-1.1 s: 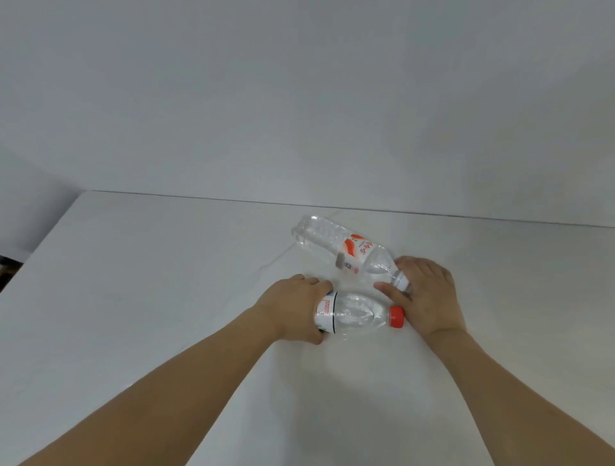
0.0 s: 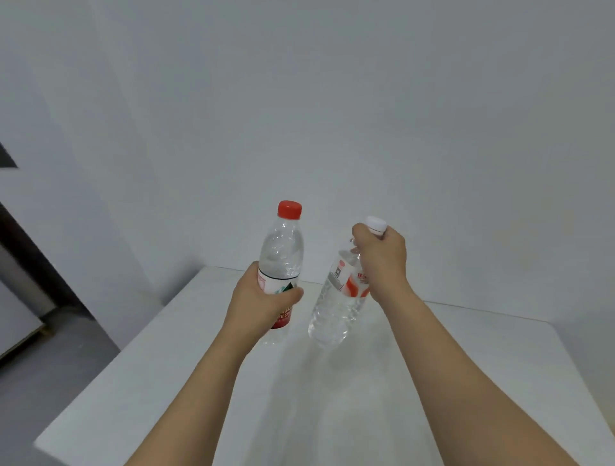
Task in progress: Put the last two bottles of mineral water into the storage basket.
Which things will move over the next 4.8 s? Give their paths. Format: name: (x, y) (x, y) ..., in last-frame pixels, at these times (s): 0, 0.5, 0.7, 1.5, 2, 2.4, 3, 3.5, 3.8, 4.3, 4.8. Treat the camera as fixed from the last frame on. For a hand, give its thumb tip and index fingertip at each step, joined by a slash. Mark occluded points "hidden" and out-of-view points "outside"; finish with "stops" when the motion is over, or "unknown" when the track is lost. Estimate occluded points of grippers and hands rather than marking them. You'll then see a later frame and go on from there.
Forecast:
red-capped water bottle with red label: (280, 272) outside outside outside outside outside outside outside outside outside outside
white-capped water bottle with orange and white label: (347, 283) (164, 269) (114, 275) outside outside outside outside outside outside outside outside
left hand: (300, 292)/(284, 271) (15, 283)/(17, 265) outside outside outside outside outside outside outside outside outside
right hand: (356, 232)/(358, 238) (130, 205)/(155, 216) (67, 219)/(95, 229) outside outside outside outside outside outside outside outside

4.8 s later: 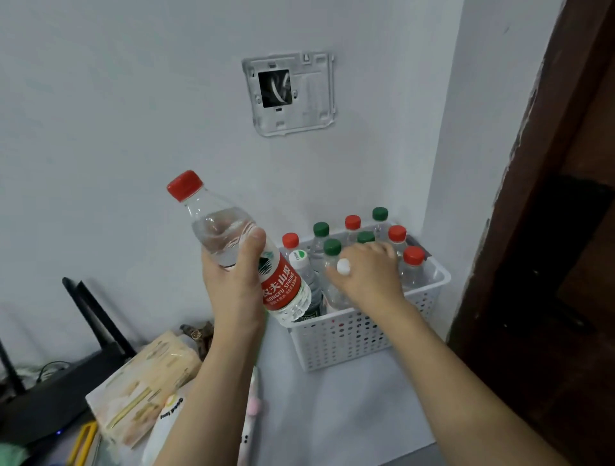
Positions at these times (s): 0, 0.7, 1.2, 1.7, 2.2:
red-capped water bottle with red label: (244, 250) (293, 270) (303, 298) (304, 312) (306, 314)
left hand: (259, 232)/(242, 222) (311, 256)/(284, 235) (315, 288)/(303, 278) (320, 303)/(303, 290) (321, 302)/(306, 289)
right hand: (324, 262)/(343, 273) (349, 278)/(349, 257) (339, 281)/(343, 261) (334, 280)/(338, 259) (334, 282)/(337, 260)

